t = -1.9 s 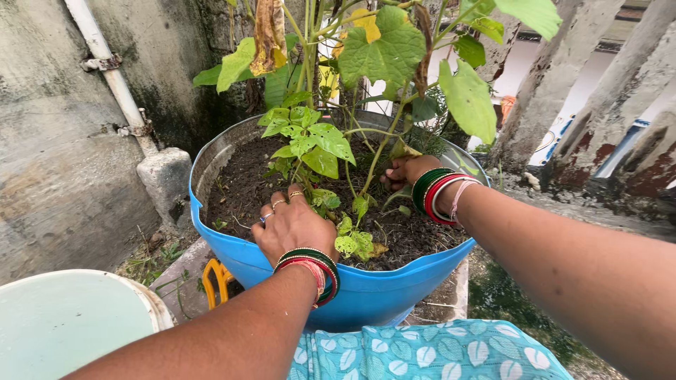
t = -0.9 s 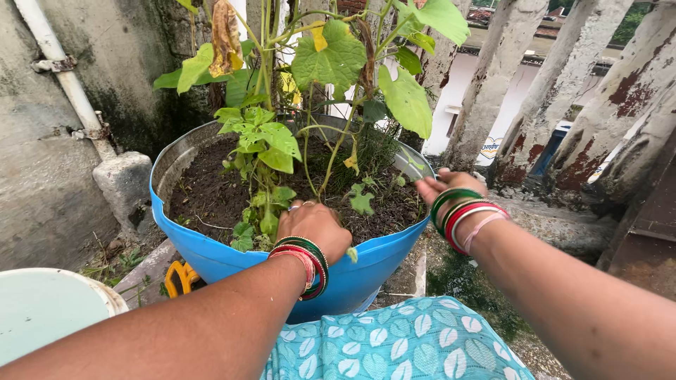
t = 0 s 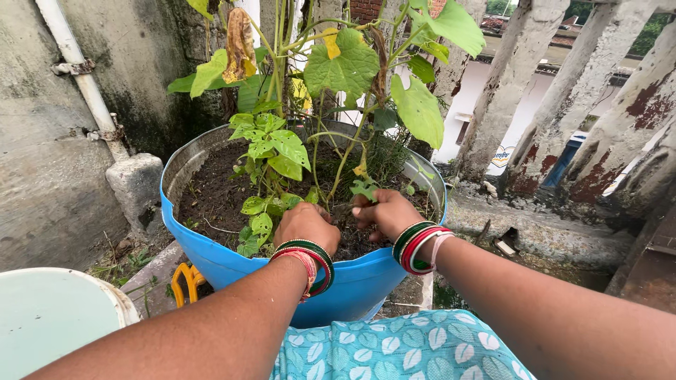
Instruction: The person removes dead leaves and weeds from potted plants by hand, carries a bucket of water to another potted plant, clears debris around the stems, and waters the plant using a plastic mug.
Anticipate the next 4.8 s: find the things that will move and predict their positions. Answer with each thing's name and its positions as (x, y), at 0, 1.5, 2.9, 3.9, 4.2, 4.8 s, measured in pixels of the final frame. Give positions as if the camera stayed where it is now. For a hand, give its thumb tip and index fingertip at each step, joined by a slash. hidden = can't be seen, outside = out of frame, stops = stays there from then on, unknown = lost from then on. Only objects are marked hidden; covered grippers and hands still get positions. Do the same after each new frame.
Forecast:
left hand: (328, 231)/(328, 223) (339, 235)/(344, 202) (338, 229)/(340, 210) (340, 227)/(338, 217) (339, 227)/(337, 217) (337, 225)/(335, 209)
right hand: (356, 213)/(357, 208) (385, 230)/(368, 225) (394, 218)/(376, 202) (377, 214)/(362, 203) (379, 223)/(375, 207) (382, 186)/(374, 185)

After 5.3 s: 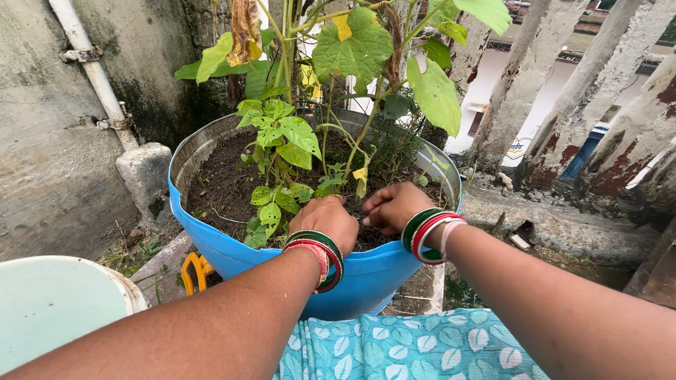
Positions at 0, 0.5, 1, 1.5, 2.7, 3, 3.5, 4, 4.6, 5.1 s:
right hand: (367, 221)/(367, 210) (363, 220)/(370, 216) (358, 211)/(366, 207) (372, 216)/(370, 210) (371, 239)/(369, 233) (369, 228)/(367, 227) (368, 249)/(368, 241) (375, 227)/(371, 217) (378, 209)/(372, 202) (380, 213)/(376, 201)

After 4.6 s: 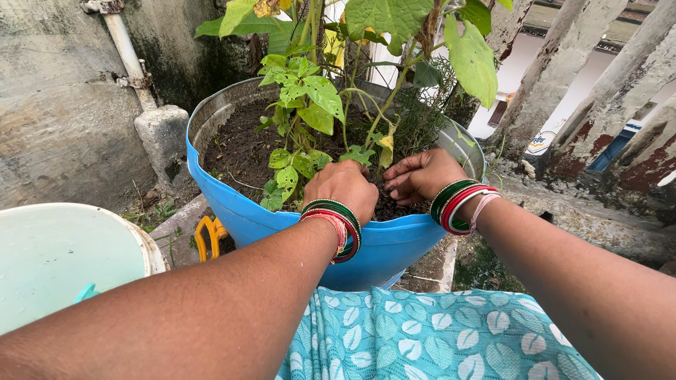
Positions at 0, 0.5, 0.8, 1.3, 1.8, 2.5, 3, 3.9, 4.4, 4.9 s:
right hand: (394, 187)/(388, 179) (396, 191)/(392, 178) (405, 184)/(393, 175) (388, 205)/(398, 178) (401, 193)/(398, 187) (396, 197)/(405, 181) (393, 192)/(403, 180) (397, 200)/(405, 179) (419, 176)/(410, 167) (392, 166)/(390, 161)

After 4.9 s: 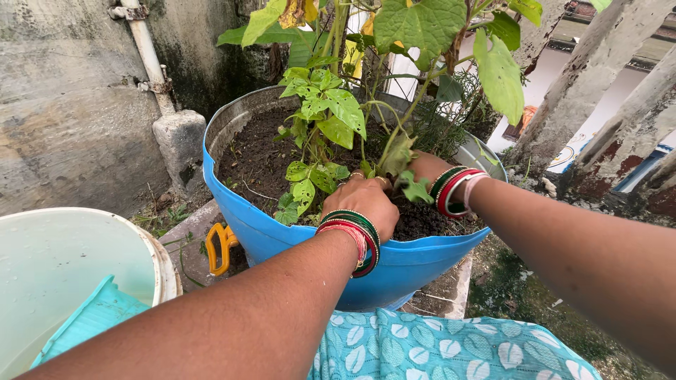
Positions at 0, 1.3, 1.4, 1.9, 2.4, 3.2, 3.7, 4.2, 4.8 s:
left hand: (382, 211)/(387, 189) (391, 199)/(379, 187) (390, 199)/(378, 187) (386, 201)/(379, 190) (374, 198)/(372, 189) (392, 206)/(377, 202) (392, 201)/(386, 195) (387, 206)/(386, 198) (388, 199)/(386, 197)
right hand: (408, 178)/(405, 173) (389, 157)/(384, 153) (388, 159)/(382, 153) (414, 187)/(410, 182) (397, 207)/(413, 198) (402, 195)/(392, 193) (407, 186)/(397, 189) (403, 200)/(401, 190) (404, 193)/(410, 179)

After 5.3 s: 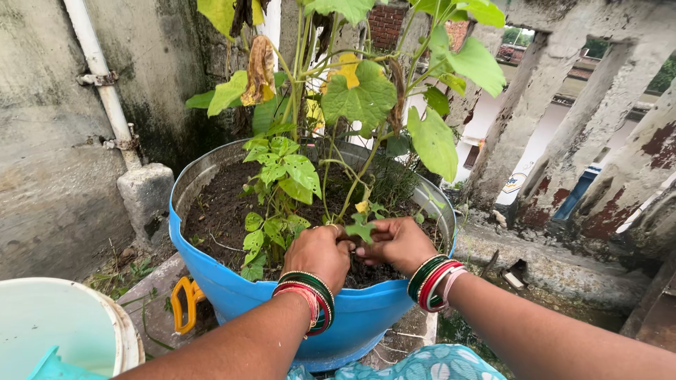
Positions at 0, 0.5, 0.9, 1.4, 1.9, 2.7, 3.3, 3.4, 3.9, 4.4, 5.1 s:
turquoise plastic mug: (58, 368) (58, 368) (58, 368) (58, 368) (58, 368) (58, 368) (58, 368) (58, 368) outside outside outside
left hand: (349, 241)/(345, 239) (346, 242)/(344, 233) (344, 229)/(339, 238) (351, 251)/(348, 246) (347, 247)/(341, 230) (176, 249)/(169, 226) outside/(1, 364) outside outside outside outside
right hand: (363, 246)/(357, 234) (368, 231)/(360, 239) (383, 223)/(373, 226) (371, 257)/(387, 248) (363, 241)/(368, 226) (155, 234)/(143, 215) outside/(59, 330) outside/(51, 343) outside outside (41, 191)/(79, 190)

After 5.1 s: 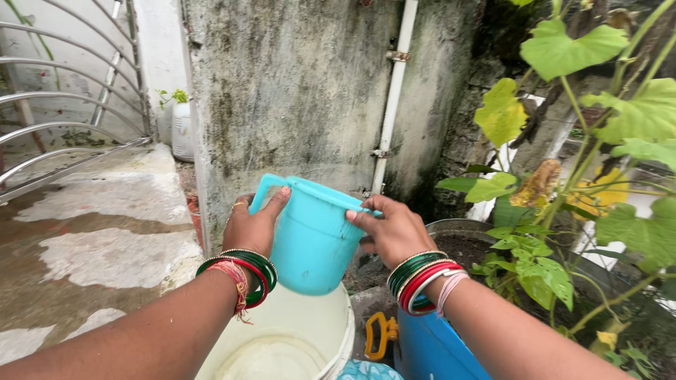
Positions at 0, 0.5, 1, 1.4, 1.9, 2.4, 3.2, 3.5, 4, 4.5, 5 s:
turquoise plastic mug: (315, 236) (470, 176) (520, 169) (528, 168) (544, 164) (558, 167) stops
left hand: (289, 192)/(253, 200) (438, 169)/(416, 186) (483, 159)/(468, 186) (492, 156)/(461, 170) (521, 148)/(454, 171) (550, 143)/(463, 168) (549, 143)/(459, 169) (550, 142)/(463, 163) stops
right hand: (349, 216)/(358, 220) (529, 153)/(522, 160) (586, 151)/(589, 155) (599, 156)/(587, 160) (617, 156)/(599, 165) (633, 165)/(609, 175) (637, 170)/(611, 179) (635, 172)/(607, 181) stops

